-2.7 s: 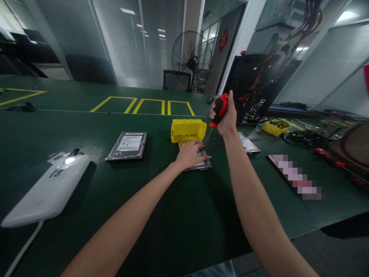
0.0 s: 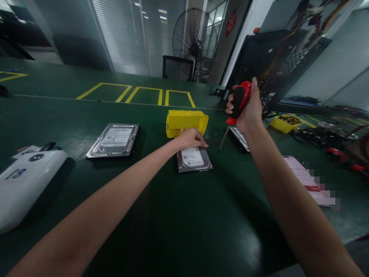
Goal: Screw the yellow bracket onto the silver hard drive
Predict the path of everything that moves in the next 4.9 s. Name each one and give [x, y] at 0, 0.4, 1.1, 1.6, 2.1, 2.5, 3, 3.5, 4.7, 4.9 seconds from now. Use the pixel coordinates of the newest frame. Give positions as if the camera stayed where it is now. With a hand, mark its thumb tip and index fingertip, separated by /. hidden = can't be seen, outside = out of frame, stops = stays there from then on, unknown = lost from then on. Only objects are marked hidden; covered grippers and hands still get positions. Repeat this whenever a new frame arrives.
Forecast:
red and black screwdriver: [235, 112] [232, 115] [230, 118] [236, 110] [229, 108] [224, 107] [223, 107] [223, 108] [220, 108] [220, 108]
left hand: [206, 146]/[204, 146] [205, 144]/[204, 145] [206, 146]/[205, 144] [206, 145]/[204, 143] [202, 136]/[201, 138] [201, 138]/[200, 139] [202, 140]/[201, 140] stops
right hand: [260, 75]/[235, 89] [255, 76]/[230, 92] [249, 80]/[228, 97] [268, 69]/[241, 86] [263, 68]/[234, 84] [256, 67]/[229, 84] [253, 65]/[225, 82] [256, 67]/[225, 83] [248, 69]/[219, 82] [245, 68]/[219, 79]

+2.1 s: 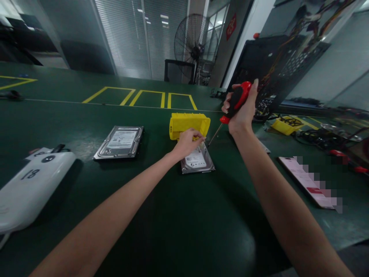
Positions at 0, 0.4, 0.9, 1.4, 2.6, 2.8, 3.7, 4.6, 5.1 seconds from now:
red and black screwdriver: [230, 112] [226, 111] [225, 110] [225, 112] [222, 111] [221, 112] [219, 113] stops
left hand: [204, 138]/[203, 140] [203, 140]/[203, 141] [204, 142]/[203, 142] [204, 142]/[204, 142] [205, 143]/[204, 143] [204, 144]/[205, 144] [213, 152]/[207, 149] [215, 155]/[208, 149] [215, 155]/[208, 149]
right hand: [262, 74]/[235, 89] [256, 73]/[231, 89] [253, 72]/[226, 87] [255, 74]/[226, 88] [249, 75]/[221, 87] [245, 75]/[220, 84] [225, 78]/[217, 86] [229, 74]/[215, 85] [226, 79]/[217, 89]

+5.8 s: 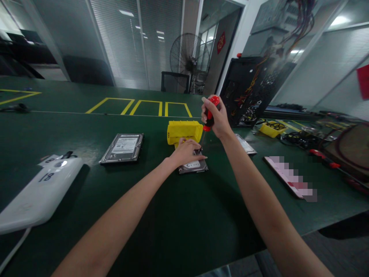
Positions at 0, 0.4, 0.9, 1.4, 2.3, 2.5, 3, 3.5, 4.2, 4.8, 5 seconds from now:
right hand: [205, 100]/[208, 102] [221, 91]/[203, 102] [208, 97]/[205, 102] [207, 97]/[208, 100] [210, 97]/[208, 101] [215, 93]/[205, 100] [209, 97]/[209, 102] [219, 91]/[204, 101] [211, 95]/[205, 99] [215, 95]/[212, 101] [212, 96]/[212, 102]

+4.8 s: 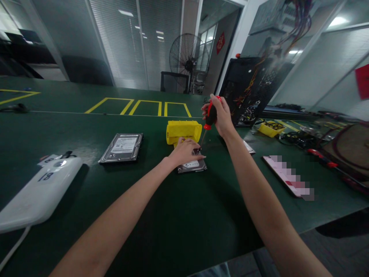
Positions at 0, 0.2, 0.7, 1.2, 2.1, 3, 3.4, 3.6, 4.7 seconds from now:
right hand: [213, 95]/[211, 101] [210, 96]/[210, 102] [221, 92]/[205, 97] [214, 96]/[210, 101] [214, 94]/[208, 100] [211, 98]/[212, 102] stops

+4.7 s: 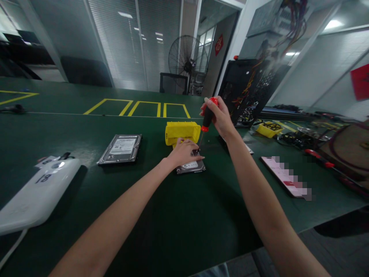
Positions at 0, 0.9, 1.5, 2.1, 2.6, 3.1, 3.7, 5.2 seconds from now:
right hand: [208, 99]/[209, 104] [210, 97]/[203, 103] [208, 100]/[209, 101] [211, 97]/[207, 103] [213, 95]/[207, 101] [208, 99]/[208, 100] [214, 97]/[209, 102] [214, 96]/[205, 103]

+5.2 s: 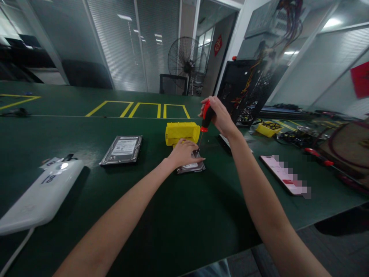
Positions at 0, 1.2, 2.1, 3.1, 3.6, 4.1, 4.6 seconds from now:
right hand: [212, 98]/[203, 104] [208, 99]/[207, 106] [218, 95]/[205, 102] [209, 98]/[209, 106] [207, 99]/[210, 103] [210, 99]/[207, 105] [216, 98]/[209, 99]

